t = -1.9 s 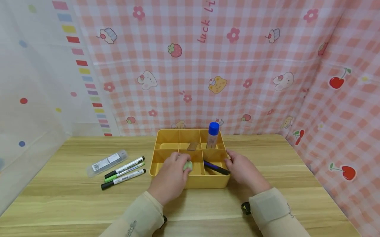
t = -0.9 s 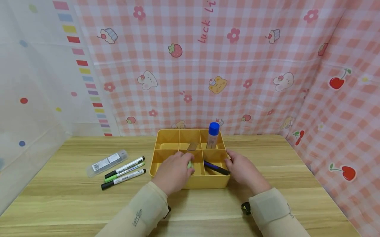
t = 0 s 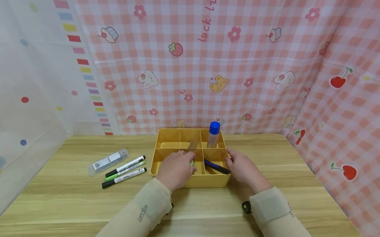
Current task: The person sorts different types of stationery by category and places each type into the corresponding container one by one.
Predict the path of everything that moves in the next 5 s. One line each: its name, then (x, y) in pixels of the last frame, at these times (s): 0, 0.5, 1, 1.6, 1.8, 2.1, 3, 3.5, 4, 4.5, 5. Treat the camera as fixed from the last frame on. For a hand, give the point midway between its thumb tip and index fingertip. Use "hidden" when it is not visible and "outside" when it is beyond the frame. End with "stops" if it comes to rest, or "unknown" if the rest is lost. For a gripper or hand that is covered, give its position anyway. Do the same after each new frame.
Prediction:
white marker with black cap: (125, 178) (125, 178) (125, 178) (125, 178) (125, 178) (125, 178) (125, 178) (128, 176) (129, 171) (135, 160) (152, 161)
left hand: (195, 162) (199, 164) (199, 164) (199, 163) (200, 162) (194, 156) (135, 171) (129, 177) (131, 172) (137, 162) (151, 162)

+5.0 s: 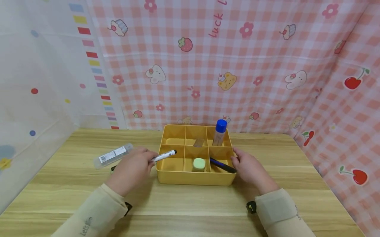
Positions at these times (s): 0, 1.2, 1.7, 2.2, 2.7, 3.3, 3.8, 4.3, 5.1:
white marker with black cap: (160, 157) (169, 163) (170, 164) (171, 166) (170, 166) (167, 166) stops
thin green and white pen: (140, 165) (140, 165) (140, 165) (140, 165) (140, 165) (140, 165) (140, 165) (140, 165) (132, 167)
left hand: (157, 158) (166, 163) (168, 163) (168, 162) (169, 162) (157, 150) (131, 156) (123, 163) (122, 171)

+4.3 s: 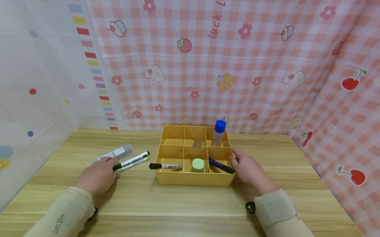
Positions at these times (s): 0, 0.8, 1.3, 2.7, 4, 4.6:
thin green and white pen: (131, 165) (130, 167) hidden (134, 169) (142, 163) (148, 162)
white marker with black cap: (131, 161) (130, 162) hidden (141, 158) stops
left hand: (122, 163) (120, 172) unknown

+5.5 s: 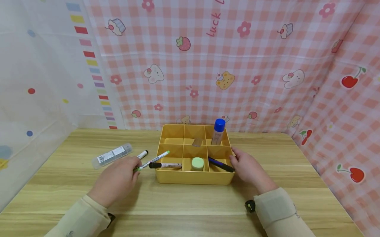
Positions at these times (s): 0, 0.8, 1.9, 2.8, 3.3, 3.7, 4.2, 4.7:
thin green and white pen: (151, 161) (155, 163) (156, 163) (161, 161) (167, 162) (170, 163) (175, 164) (178, 164)
left hand: (142, 168) (144, 168) (146, 168) (148, 167) (153, 168) (157, 168) (163, 169) (166, 168)

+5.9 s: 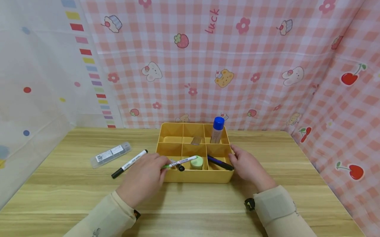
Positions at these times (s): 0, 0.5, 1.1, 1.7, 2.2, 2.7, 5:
thin green and white pen: (180, 162) (183, 161) (186, 162) (186, 162) (186, 162) (187, 163) (168, 152)
left hand: (169, 165) (172, 165) (174, 164) (174, 164) (174, 162) (178, 160) (163, 156)

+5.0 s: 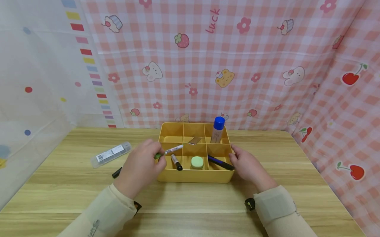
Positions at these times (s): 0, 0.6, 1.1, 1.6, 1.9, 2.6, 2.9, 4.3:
thin green and white pen: (168, 152) (170, 159) (172, 161) (173, 161) (172, 162) stops
white marker with black cap: (117, 173) (117, 173) (117, 173) (117, 173) (117, 173) (129, 163) (130, 161) (157, 162)
left hand: (163, 156) (168, 163) (175, 165) (176, 167) (174, 164) (127, 168) (123, 167) (149, 168)

